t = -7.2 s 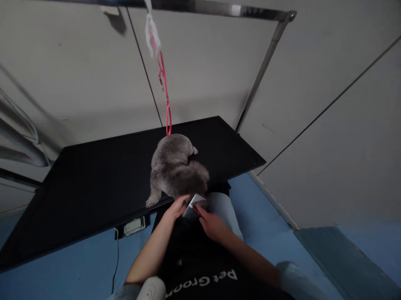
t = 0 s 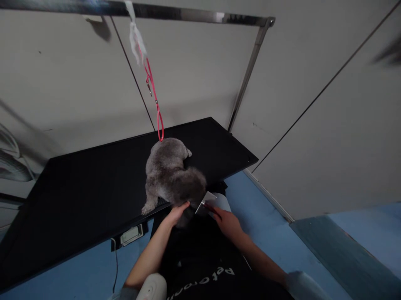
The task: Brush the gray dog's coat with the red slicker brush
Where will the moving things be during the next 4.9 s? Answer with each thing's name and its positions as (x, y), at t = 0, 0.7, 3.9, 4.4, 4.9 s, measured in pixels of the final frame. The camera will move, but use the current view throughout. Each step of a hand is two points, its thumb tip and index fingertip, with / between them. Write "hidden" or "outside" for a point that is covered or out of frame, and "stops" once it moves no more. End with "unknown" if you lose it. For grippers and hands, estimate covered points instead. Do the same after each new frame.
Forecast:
red-handled slicker brush: (207, 207) (195, 211) (210, 225) (196, 202) (207, 218)
left hand: (190, 200)/(188, 197) (188, 201)/(190, 201) (179, 200)/(183, 202) (179, 202)/(182, 202) (186, 195)/(188, 195)
right hand: (215, 214)/(212, 211) (206, 219)/(204, 222) (210, 226)/(212, 232) (204, 220)/(205, 220) (210, 227)/(210, 229)

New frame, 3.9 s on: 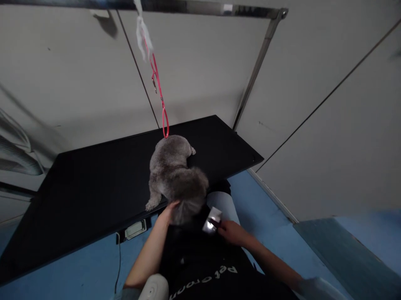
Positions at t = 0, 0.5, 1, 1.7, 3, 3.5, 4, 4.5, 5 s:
red-handled slicker brush: (214, 223) (200, 199) (210, 215) (206, 206) (200, 182) (195, 191) (219, 171) (201, 183) (217, 177)
left hand: (183, 196)/(187, 198) (183, 198)/(186, 198) (189, 192)/(191, 192) (191, 193)/(187, 202) (187, 168)/(183, 171) (185, 171)/(182, 174) (188, 171)/(184, 174) (191, 171)/(186, 176) (197, 168)/(194, 172)
right hand: (214, 223)/(215, 229) (208, 217)/(208, 217) (213, 224)/(213, 226) (211, 217)/(210, 219) (200, 186)/(199, 186) (200, 189)/(200, 188) (217, 175)/(217, 174) (205, 181)/(205, 182) (214, 180)/(214, 178)

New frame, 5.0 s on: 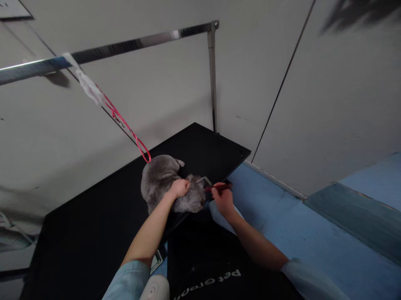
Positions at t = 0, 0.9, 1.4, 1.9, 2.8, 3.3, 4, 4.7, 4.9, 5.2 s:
red-handled slicker brush: (210, 187) (188, 204) (182, 213) (178, 204) (202, 187) (183, 208) (195, 202) (205, 193) (208, 190) (209, 190)
left hand: (190, 184)/(188, 189) (195, 176)/(186, 182) (194, 176)/(185, 181) (191, 173)/(184, 180) (188, 172)/(181, 178) (189, 176)/(183, 183) (187, 185)/(183, 192) (186, 208)/(186, 194) stops
right hand: (207, 192)/(207, 190) (188, 207)/(187, 206) (188, 211)/(187, 213) (183, 207)/(183, 209) (198, 193)/(199, 193) (192, 202)/(193, 200) (203, 193)/(203, 195) (205, 193)/(205, 196) (207, 191)/(206, 193) (210, 189)/(209, 192)

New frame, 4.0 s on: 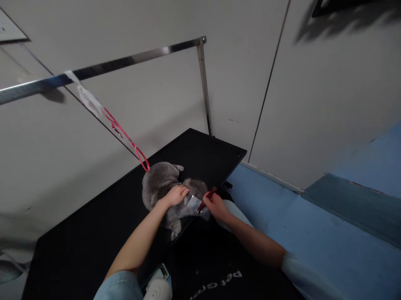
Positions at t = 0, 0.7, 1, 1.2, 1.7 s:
red-handled slicker brush: (200, 205) (209, 195) (212, 191) (213, 191) (200, 209)
left hand: (190, 189)/(186, 196) (191, 212)/(189, 198) stops

